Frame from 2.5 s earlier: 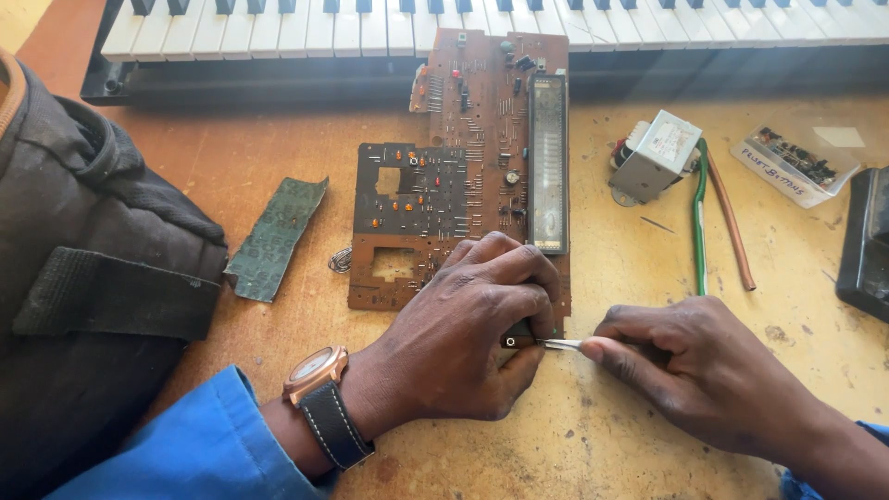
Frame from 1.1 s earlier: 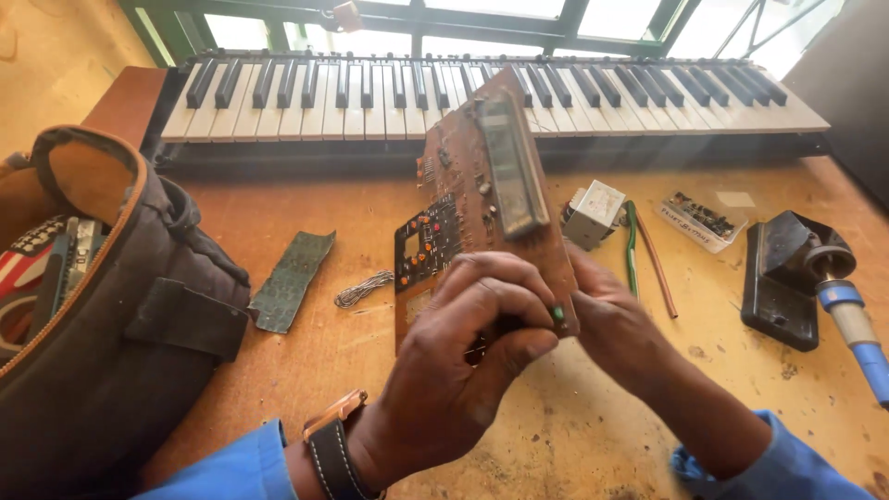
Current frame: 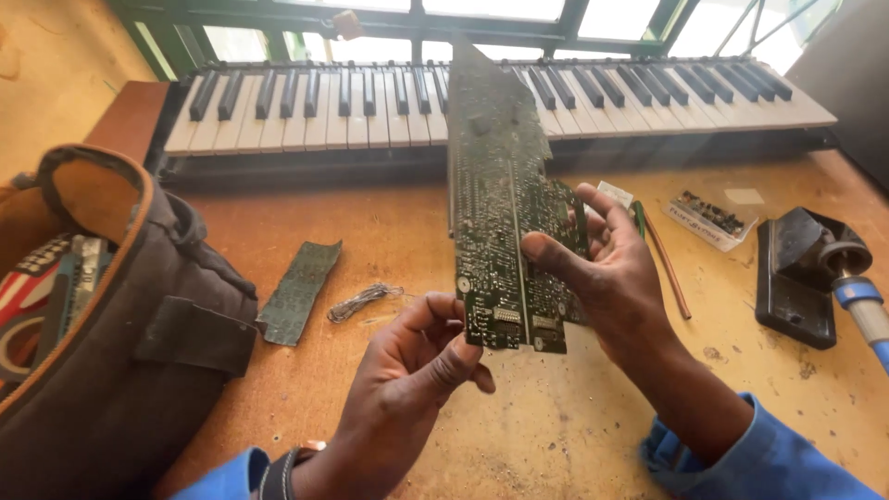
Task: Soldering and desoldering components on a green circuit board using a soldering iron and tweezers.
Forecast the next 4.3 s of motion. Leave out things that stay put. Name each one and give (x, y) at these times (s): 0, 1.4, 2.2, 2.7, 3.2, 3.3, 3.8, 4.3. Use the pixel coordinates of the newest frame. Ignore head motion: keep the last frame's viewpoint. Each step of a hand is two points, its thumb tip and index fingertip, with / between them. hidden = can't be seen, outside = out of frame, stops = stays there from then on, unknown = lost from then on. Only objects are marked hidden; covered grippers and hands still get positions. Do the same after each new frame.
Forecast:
green and brown circuit board: (511, 215) (503, 237) (497, 241) (493, 239) stops
blue-handled soldering iron: (864, 308) (864, 308) (865, 272) (802, 292) (709, 320) (653, 312) (602, 315) (610, 311)
left hand: (476, 347)/(481, 318) (501, 362)/(516, 356) (491, 356)/(508, 352) (487, 355)/(507, 349) (488, 359)/(504, 357) (487, 362)/(503, 359) (488, 357)/(507, 363) (488, 359)/(507, 366)
right hand: (537, 244)/(574, 186) outside/(829, 328) (862, 261)/(847, 269) unknown

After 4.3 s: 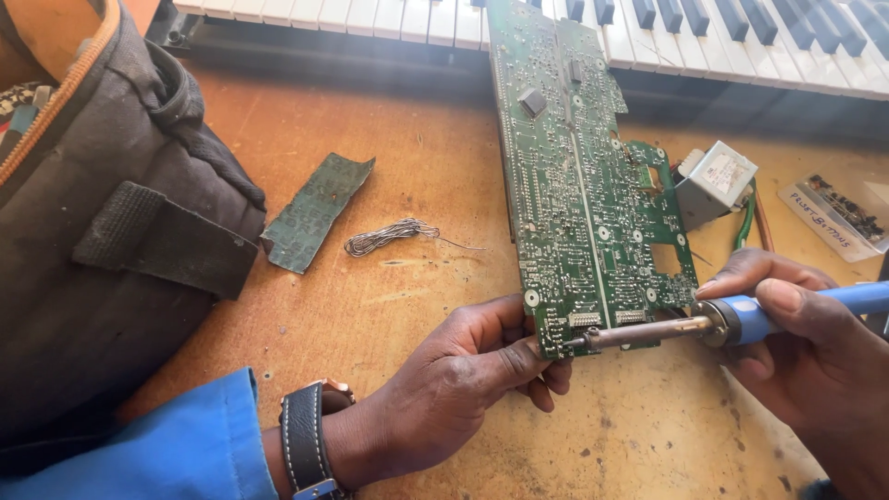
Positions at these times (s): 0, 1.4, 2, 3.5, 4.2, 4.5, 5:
green and brown circuit board: (583, 187) (578, 203) (579, 204) (574, 217) (577, 218) (573, 217) (570, 211)
blue-handled soldering iron: (757, 318) (755, 342) (761, 345) (785, 351) (802, 350) (802, 356) (804, 394)
left hand: (551, 340)/(569, 353) (550, 351)/(566, 361) (555, 364)/(566, 370) (574, 385)/(592, 387) (563, 385)/(585, 387) (565, 383)/(587, 384) (568, 377)/(587, 380)
right hand: (772, 294)/(704, 296) (777, 332)/(732, 309) (777, 336)/(729, 318) (801, 335)/(773, 330) (818, 333)/(793, 325) (821, 345)/(799, 335) (827, 416)/(801, 399)

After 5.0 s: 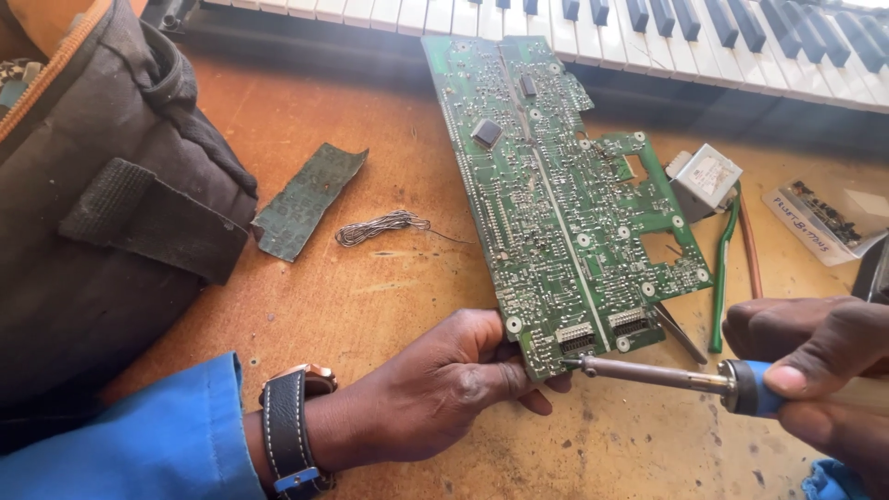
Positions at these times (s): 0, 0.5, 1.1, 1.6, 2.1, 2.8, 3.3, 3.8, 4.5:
green and brown circuit board: (558, 208) (552, 203) (560, 211) (562, 206) (557, 214) (560, 210) (556, 197) (544, 199) (534, 186)
blue-handled soldering iron: (775, 389) (804, 388) (688, 321) (640, 351) outside (765, 281) (749, 298) (707, 302) (654, 302)
left hand: (552, 371)/(570, 374) (544, 362)/(566, 367) (552, 390)/(549, 405) (564, 394)/(568, 405) (562, 360)/(550, 411) (538, 340)/(533, 403) (558, 372)/(568, 334) (549, 373)/(572, 374) (547, 362)/(551, 366)
right hand: (795, 410)/(772, 393) (808, 397)/(780, 384) (695, 396)/(680, 357) (587, 427)/(604, 401) (875, 202)/outside (652, 390)/(740, 320) (617, 349)/(701, 343) (605, 365)/(659, 348) (586, 375)/(617, 343)

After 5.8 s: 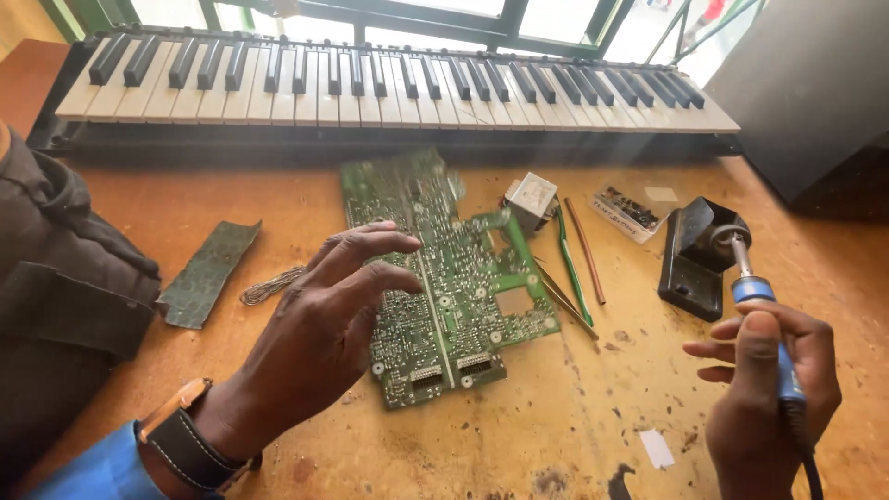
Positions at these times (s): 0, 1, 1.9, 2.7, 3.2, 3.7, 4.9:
green and brown circuit board: (438, 278) (433, 284) (426, 251) (322, 256) (282, 226) (283, 235) (367, 276)
blue-handled soldering iron: (758, 308) (716, 270) stops
metal tweezers: (558, 296) (558, 296) (558, 296) (558, 296) (540, 285) (526, 270) (526, 330)
left hand: (367, 301)/(413, 295) (288, 271)/(312, 272) (366, 231)/(383, 218) (374, 239)/(380, 199) (242, 197)/(282, 158) (245, 234)/(298, 163) (461, 337)/(436, 252)
right hand: (755, 311)/(742, 312) (579, 342)/(580, 303) (537, 338)/(515, 287) (432, 362)/(430, 361) (526, 302)/(534, 274) (537, 297)/(523, 275) (519, 341)/(520, 328)

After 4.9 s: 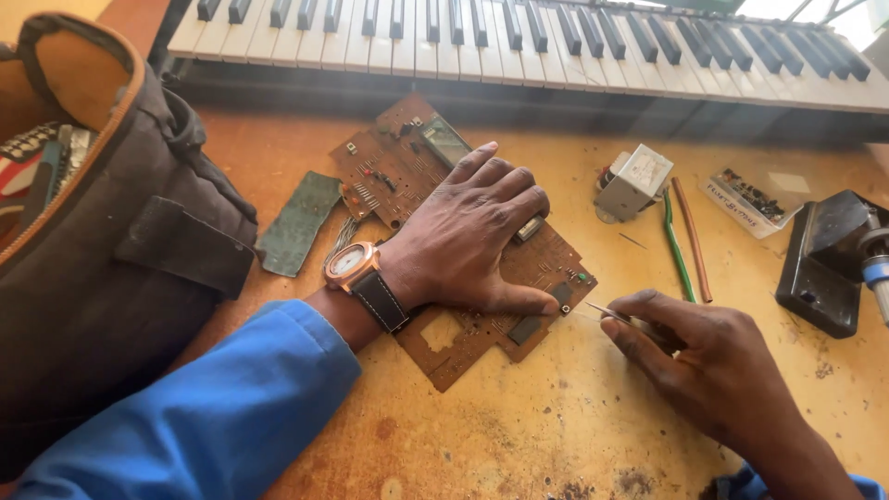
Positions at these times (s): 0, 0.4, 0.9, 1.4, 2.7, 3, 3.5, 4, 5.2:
green and brown circuit board: (458, 243) (454, 253) (458, 280) (458, 276) (458, 271) (475, 246) (558, 208) (553, 232) (567, 245)
metal tweezers: (625, 321) (606, 323) (609, 349) (592, 334) (626, 281) hidden hidden hidden hidden
left hand: (558, 321)/(533, 224) (553, 336)/(536, 237) (542, 375)/(543, 276) (538, 374)/(538, 280) (549, 362)/(541, 270) (581, 333)/(574, 214) (643, 318)/(613, 124) (531, 338)/(555, 345) (571, 371)/(572, 364)
right hand: (612, 331)/(613, 317) (606, 338)/(602, 327) (590, 366)/(610, 352) (584, 360)/(600, 341) (612, 296)/(612, 284) (632, 272)/(618, 247) (576, 337)/(552, 316) (617, 313)/(587, 266) (714, 337)/(708, 221)

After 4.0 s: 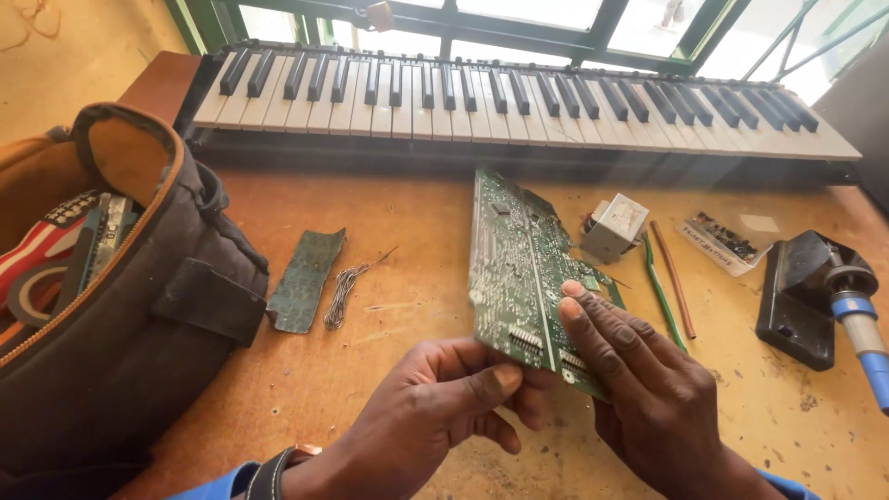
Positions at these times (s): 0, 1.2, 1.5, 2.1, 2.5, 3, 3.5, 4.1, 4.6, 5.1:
green and brown circuit board: (535, 278) (552, 287) (558, 295) (556, 298) (553, 294) (547, 299) (548, 303) (552, 308) (556, 303) (556, 300)
blue-handled soldering iron: (857, 322) (857, 322) (857, 322) (888, 290) (804, 282) (666, 267) (612, 271) (639, 277) (687, 295) (691, 290)
left hand: (519, 375)/(541, 381) (560, 407)/(561, 400) (576, 412)/(573, 407) (572, 418)/(573, 412) (572, 417)/(573, 413) (565, 423)/(563, 422) (567, 426)/(572, 434) (573, 427)/(579, 446) (575, 428)/(572, 440) (553, 426)/(560, 419)
right hand: (596, 350)/(566, 308) (681, 370)/(671, 265) (884, 330)/(785, 324) (874, 280)/(878, 274) unknown

